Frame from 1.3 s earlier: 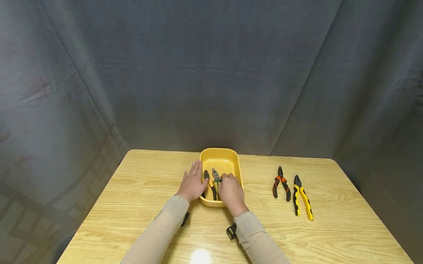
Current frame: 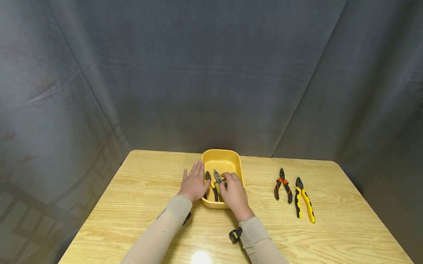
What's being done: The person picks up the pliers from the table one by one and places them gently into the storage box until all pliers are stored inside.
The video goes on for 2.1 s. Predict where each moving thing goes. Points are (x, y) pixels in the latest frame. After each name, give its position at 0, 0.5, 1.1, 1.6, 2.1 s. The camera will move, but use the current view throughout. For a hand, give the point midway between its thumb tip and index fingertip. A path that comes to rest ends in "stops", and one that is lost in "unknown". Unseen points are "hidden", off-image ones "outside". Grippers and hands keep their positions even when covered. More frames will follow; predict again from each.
right hand: (224, 181) (224, 181) (233, 182) (245, 177) unknown

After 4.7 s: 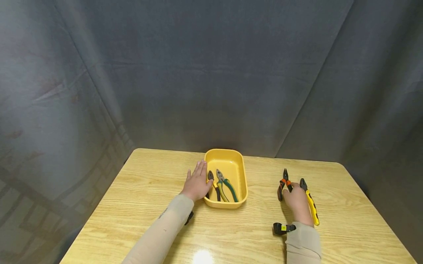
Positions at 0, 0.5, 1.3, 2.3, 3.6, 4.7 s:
orange and black needle-nose pliers: (286, 183) (285, 183) (284, 183) (281, 185) (280, 185) (277, 184)
right hand: (294, 188) (296, 191) (293, 194) (288, 199) (284, 193) (283, 191)

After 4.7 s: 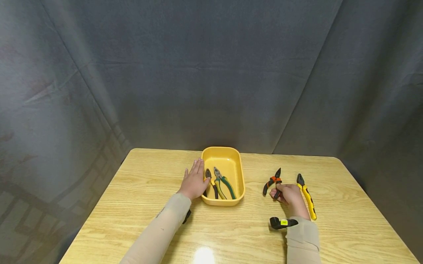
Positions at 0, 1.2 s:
orange and black needle-nose pliers: (274, 180) (268, 170)
right hand: (281, 188) (274, 179)

